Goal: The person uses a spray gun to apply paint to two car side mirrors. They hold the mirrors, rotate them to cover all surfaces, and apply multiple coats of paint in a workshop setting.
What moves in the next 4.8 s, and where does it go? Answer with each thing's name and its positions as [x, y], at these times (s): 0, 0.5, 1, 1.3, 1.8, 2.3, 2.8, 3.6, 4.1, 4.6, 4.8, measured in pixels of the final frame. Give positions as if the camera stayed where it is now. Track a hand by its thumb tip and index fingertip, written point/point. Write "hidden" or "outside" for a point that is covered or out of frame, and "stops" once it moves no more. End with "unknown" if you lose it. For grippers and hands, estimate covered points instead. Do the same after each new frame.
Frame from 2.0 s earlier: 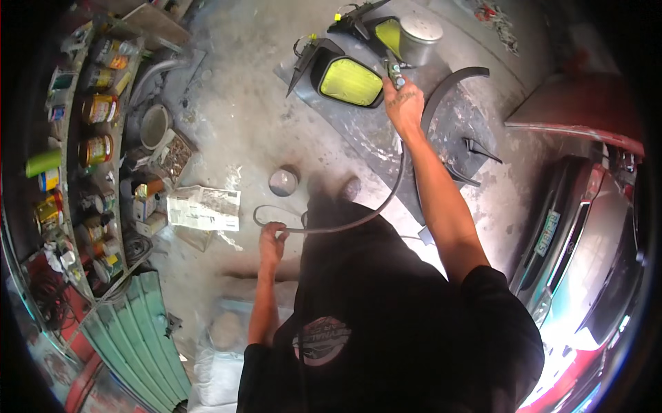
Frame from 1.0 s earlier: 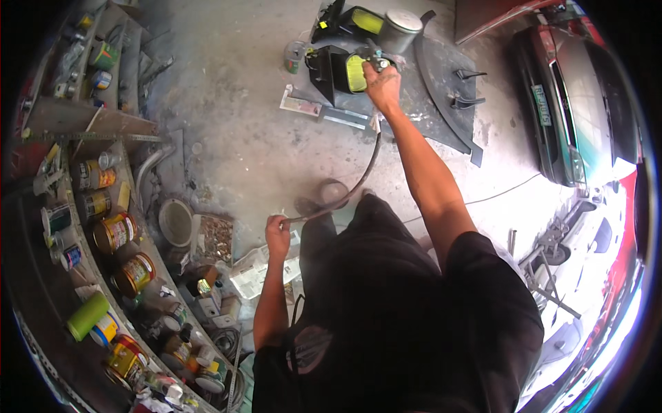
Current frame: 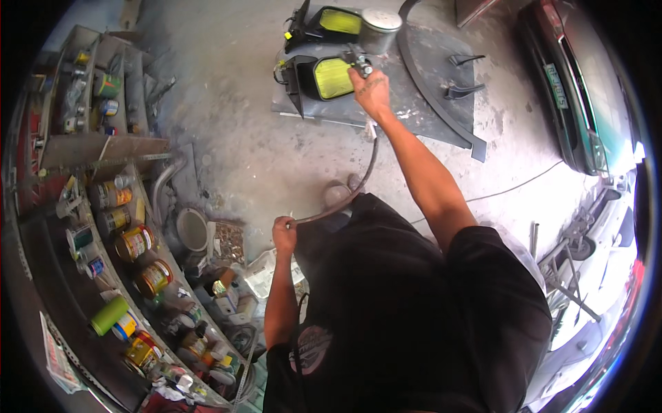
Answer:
spray gun with metal paint cup: [367, 50] [393, 50] [333, 60] [339, 93] [331, 99] [344, 102] [343, 98] [328, 106] [334, 87] [328, 84] [322, 79]
black air hose: [350, 199] [351, 193] [314, 213] [306, 236] [282, 229] [290, 245] [290, 242] [291, 252] [305, 236] [313, 237] [314, 235]
left hand: [293, 222]/[292, 219] [287, 213]/[287, 211] [251, 202]/[250, 200] [247, 204]/[247, 202] [240, 222]/[239, 218] [255, 245]/[252, 240] [258, 243]/[255, 238] [258, 248]/[256, 244] [266, 238]/[263, 233] [273, 244]/[271, 239] [275, 241]/[273, 236]
right hand: [350, 70]/[357, 77] [373, 69]/[379, 76] [309, 88]/[320, 90] [316, 120]/[330, 129] [319, 117]/[332, 112] [334, 130]/[339, 126] [332, 125]/[338, 120] [319, 132]/[325, 130] [326, 107]/[336, 105] [320, 112]/[333, 109] [319, 106]/[331, 102]

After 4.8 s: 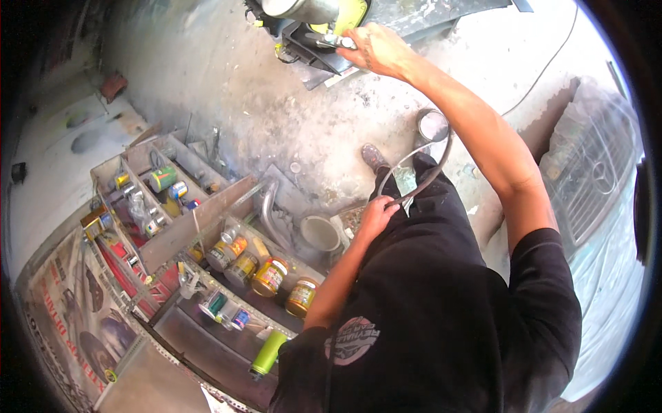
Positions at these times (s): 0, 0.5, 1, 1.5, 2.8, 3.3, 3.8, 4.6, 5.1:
spray gun with metal paint cup: [319, 29] [327, 27] [359, 47] [311, 7] [399, 11] [374, 26] [376, 14] [346, 19] [401, 18]
black air hose: [430, 180] [452, 175] [480, 182] [454, 151] [383, 177] [393, 190] [396, 182] [395, 184] [376, 170]
left hand: [397, 207]/[392, 203] [408, 198]/[404, 195] [419, 198]/[416, 192] [402, 195]/[399, 188] [339, 207]/[339, 200] [346, 211]/[345, 206] [350, 207]/[349, 201] [348, 199]/[347, 193] [318, 176]/[320, 171]
right hand: [340, 54]/[349, 42] [353, 54]/[361, 39] [392, 75]/[395, 60] [323, 28]/[331, 16] [377, 33]/[395, 32] [369, 54]/[375, 51] [375, 39]/[388, 35] [345, 51]/[356, 45] [376, 39]/[390, 43]

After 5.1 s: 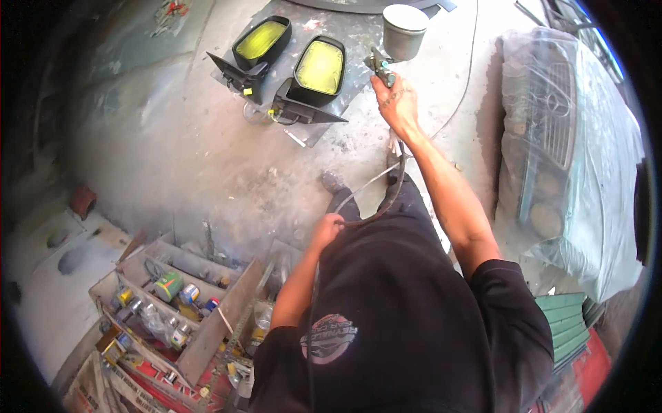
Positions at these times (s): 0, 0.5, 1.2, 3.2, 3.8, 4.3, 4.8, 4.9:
spray gun with metal paint cup: [387, 56] [345, 37] [358, 40] [326, 31] [320, 21] [337, 63] [323, 68] [344, 82]
black air hose: [391, 199] [393, 192] [439, 167] [447, 96] [449, 88] [451, 87] [449, 77] [452, 79]
left hand: [342, 226]/[341, 221] [348, 217]/[349, 212] [377, 190]/[373, 187] [434, 138]/[427, 138] [443, 134]/[435, 131] [438, 121]/[428, 120] stops
right hand: [373, 79]/[382, 79] [343, 62]/[356, 56] [369, 64]/[387, 57] [357, 31]/[346, 34] [347, 18]/[338, 24] [373, 51]/[362, 54] [361, 60]/[344, 57] [385, 69]/[366, 67]

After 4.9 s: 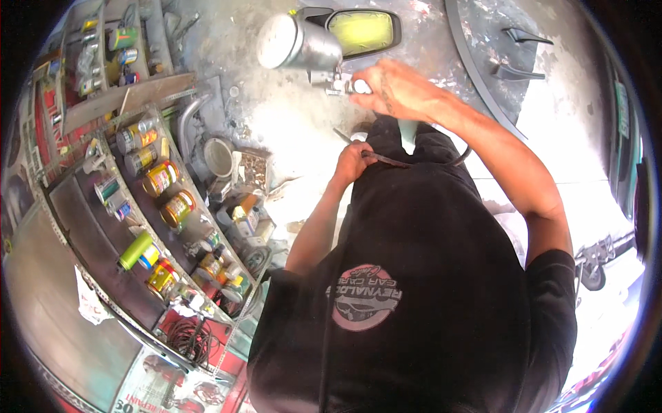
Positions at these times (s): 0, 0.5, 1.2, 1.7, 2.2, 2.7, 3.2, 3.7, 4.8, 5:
spray gun with metal paint cup: [323, 66] [366, 40] [376, 10] outside outside outside outside outside outside outside
black air hose: [424, 166] [418, 180] [404, 176] [423, 144] [435, 125] [409, 135] [416, 147] [420, 131] [423, 123] [432, 136]
left hand: [373, 160]/[370, 153] [371, 184]/[367, 177] [365, 188]/[362, 184] [374, 157]/[369, 149] [369, 135]/[365, 128] [352, 147]/[350, 140] [371, 157]/[369, 151] [370, 146]/[365, 139] [362, 126]/[364, 120] [368, 125]/[371, 120]
right hand: [356, 98]/[359, 78] [383, 77]/[384, 65] [385, 46]/[385, 40] outside outside outside outside outside outside outside/[457, 3]

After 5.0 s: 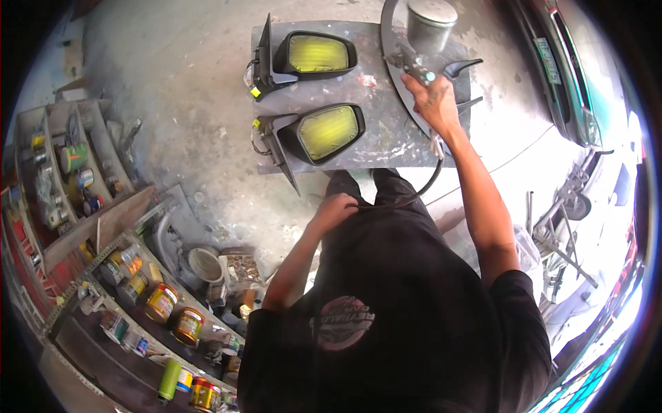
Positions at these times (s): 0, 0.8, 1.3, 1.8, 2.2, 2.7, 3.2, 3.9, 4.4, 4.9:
spray gun with metal paint cup: [418, 56] [433, 85] [430, 90] [423, 85] [417, 81] [419, 98] [409, 109] [419, 119] [434, 117] [416, 72]
black air hose: [410, 199] [419, 196] [415, 178] [408, 171] [408, 175] [411, 191] [421, 208] [421, 211] [424, 223] [397, 195]
left hand: [355, 210]/[354, 203] [327, 118]/[334, 103] [313, 44]/[321, 26] [303, 71]/[311, 54] [300, 67]/[307, 52] [327, 144]/[329, 126] [335, 153]/[332, 132] [328, 138]/[319, 121] [330, 142]/[320, 124] [379, 206]/[377, 202]
right hand: [405, 79]/[413, 83] [430, 114]/[431, 110] [425, 117]/[427, 107] [420, 112]/[421, 105] [414, 109]/[415, 102] [416, 127]/[414, 118] [412, 139]/[411, 129] [422, 151]/[421, 143] [430, 148]/[430, 144] [401, 97]/[402, 99]

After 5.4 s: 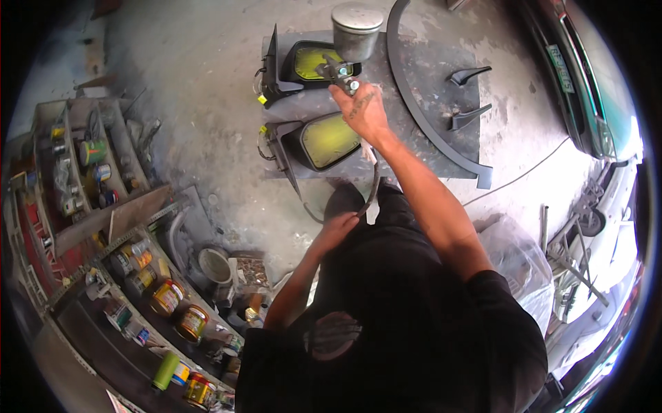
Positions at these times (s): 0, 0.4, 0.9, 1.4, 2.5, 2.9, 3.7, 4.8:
spray gun with metal paint cup: [345, 60] [393, 73] [338, 62] [402, 75] [372, 160] [417, 152] [416, 176] [403, 182]
black air hose: [370, 198] [377, 201] [357, 201] [371, 201] [378, 252] [376, 252] [365, 257] [366, 257]
left hand: [356, 220]/[356, 214] [353, 224]/[354, 218] [344, 224]/[344, 215] [348, 226]/[348, 215] [358, 261]/[352, 256] [353, 260]/[346, 256] [337, 136]/[350, 115] [319, 167]/[323, 154]
right hand: [335, 90]/[343, 92] [370, 93]/[377, 98] [326, 88]/[334, 92] [374, 94]/[383, 97] [381, 193]/[380, 175] [407, 180]/[408, 167] [398, 203]/[402, 192] [390, 207]/[396, 195]

